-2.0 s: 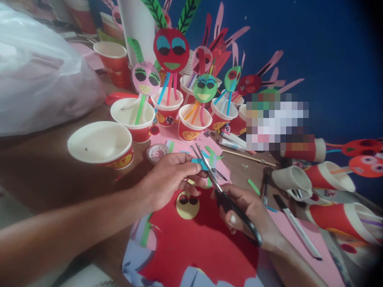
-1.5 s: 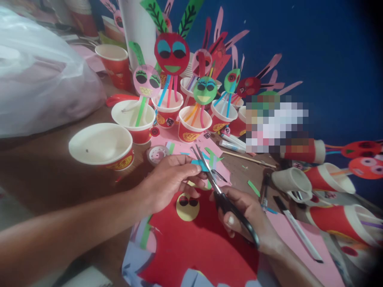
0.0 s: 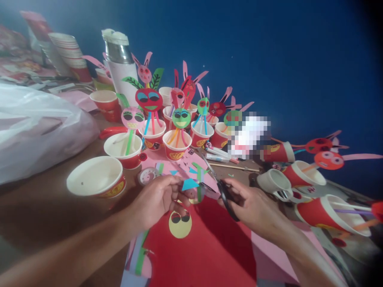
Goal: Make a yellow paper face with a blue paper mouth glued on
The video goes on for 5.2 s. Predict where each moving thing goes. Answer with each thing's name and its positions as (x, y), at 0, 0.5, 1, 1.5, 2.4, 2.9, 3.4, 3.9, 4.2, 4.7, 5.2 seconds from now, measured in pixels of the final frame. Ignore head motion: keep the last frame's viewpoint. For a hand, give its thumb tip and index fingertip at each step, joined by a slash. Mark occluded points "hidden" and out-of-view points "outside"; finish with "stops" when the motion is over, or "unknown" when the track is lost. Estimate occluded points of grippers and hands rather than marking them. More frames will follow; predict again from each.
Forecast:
black-handled scissors: (220, 187) (241, 184) (238, 193) stops
small blue paper piece: (189, 185) (192, 189) (194, 191) (194, 193) (190, 218) (185, 218) (185, 218) (183, 225) (183, 229) (182, 229) (182, 232)
left hand: (181, 180)/(188, 186) (193, 187)/(190, 194) (197, 191)/(193, 197) (195, 193)/(192, 194) (185, 220)/(188, 203) (180, 215)/(181, 200) (178, 217)/(181, 202) (160, 244)/(172, 243) (162, 261)/(175, 254) (163, 257)/(175, 252) (162, 257)/(174, 251)
right hand: (226, 196)/(218, 186) (255, 196)/(245, 182) (255, 203)/(249, 202) (254, 202)/(246, 200) (194, 222)/(198, 229) (201, 222)/(193, 214) (194, 219)/(193, 218) (192, 226)/(193, 236) stops

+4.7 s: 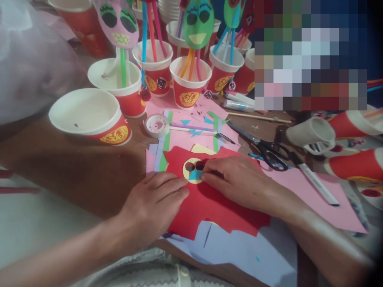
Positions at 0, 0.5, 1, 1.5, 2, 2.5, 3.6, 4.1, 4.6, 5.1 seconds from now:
small blue paper piece: (196, 175) (195, 177) (195, 177) (197, 178) (197, 178) (196, 177) (194, 176) (195, 189) (196, 177) (192, 176)
left hand: (177, 196)/(190, 193) (177, 196)/(189, 192) (189, 199)/(193, 184) (189, 199)/(193, 187) (180, 196)/(190, 188) (175, 191)/(187, 189) (179, 191)/(191, 184) (183, 187)/(190, 185) (188, 173)/(188, 182) (175, 193)/(186, 187)
right hand: (205, 172)/(209, 181) (205, 175)/(209, 182) (206, 176)/(212, 182) (219, 163)/(219, 168) (207, 185)/(203, 177) (207, 180)/(204, 177) (209, 181)/(210, 187) (207, 185)/(206, 191) (206, 169)/(203, 167) (204, 171)/(198, 159)

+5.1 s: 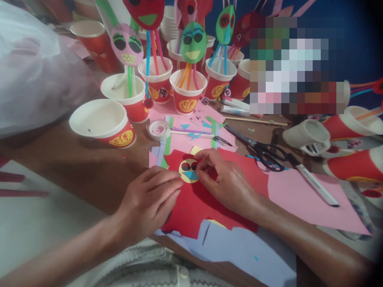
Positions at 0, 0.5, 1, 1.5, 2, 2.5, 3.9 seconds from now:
left hand: (175, 191)/(184, 185) (181, 197)/(187, 191) (182, 198)/(187, 192) (182, 200)/(188, 195) (184, 198)/(190, 190) (188, 202)/(192, 185) (195, 208)/(194, 185)
right hand: (202, 171)/(195, 159) (201, 174)/(194, 163) (198, 175)/(190, 165) (197, 176)/(189, 168) (219, 160)/(210, 158) (211, 176)/(202, 177) (210, 182)/(204, 181)

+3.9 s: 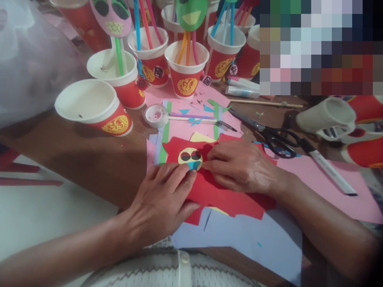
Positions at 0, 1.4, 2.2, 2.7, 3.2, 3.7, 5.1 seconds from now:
left hand: (195, 195)/(194, 173) (173, 184)/(189, 172) (173, 181)/(188, 173) (172, 182)/(187, 172) (173, 181)/(186, 171) (190, 195)/(193, 177) (193, 200)/(195, 179)

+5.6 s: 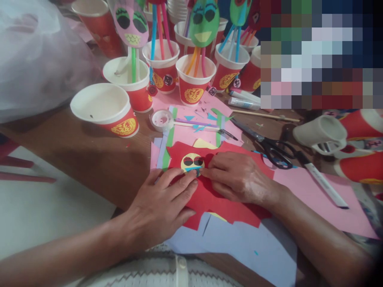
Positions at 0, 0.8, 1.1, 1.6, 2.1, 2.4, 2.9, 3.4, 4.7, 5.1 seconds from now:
small blue paper piece: (193, 170) (194, 169) (193, 170) (192, 171) (192, 171) (192, 170) (192, 171) (194, 174) (219, 142) (222, 136)
left hand: (192, 205)/(197, 184) (191, 204)/(197, 184) (191, 204)/(197, 184) (184, 201)/(188, 183) (186, 203)/(188, 182) (186, 202)/(189, 182) (185, 202)/(189, 182) (175, 173)/(192, 169) (221, 136)/(209, 144) (230, 138)/(225, 144)
right hand: (213, 176)/(202, 175) (212, 175)/(202, 174) (210, 179)/(200, 174) (208, 178)/(200, 176) (208, 177)/(202, 177) (206, 178)/(201, 177) (206, 178)/(200, 176) (201, 179)/(201, 179) (226, 140)/(225, 150) (234, 130)/(237, 148)

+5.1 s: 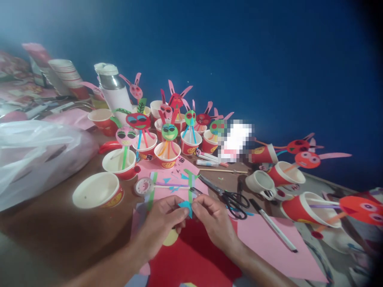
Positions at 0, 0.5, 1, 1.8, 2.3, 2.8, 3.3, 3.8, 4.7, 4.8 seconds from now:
black-handled scissors: (223, 195) (223, 195) (223, 195) (223, 195) (226, 197) (219, 206) (207, 220) (206, 222) stops
small blue paper piece: (186, 207) (189, 203) (185, 196) (178, 196) (181, 194) (181, 193) (181, 195) (183, 198) stops
left hand: (190, 209)/(189, 213) (184, 208)/(187, 199) (184, 195)/(180, 201) (179, 199)/(175, 198) (180, 197)/(175, 202) (182, 195)/(177, 202) (181, 197)/(177, 201) (182, 201)/(177, 204) (183, 202)/(179, 207) (183, 203)/(180, 206)
right hand: (193, 203)/(197, 216) (192, 198)/(195, 213) (197, 194)/(194, 208) (259, 206)/(255, 205) (237, 204)/(230, 193) unknown

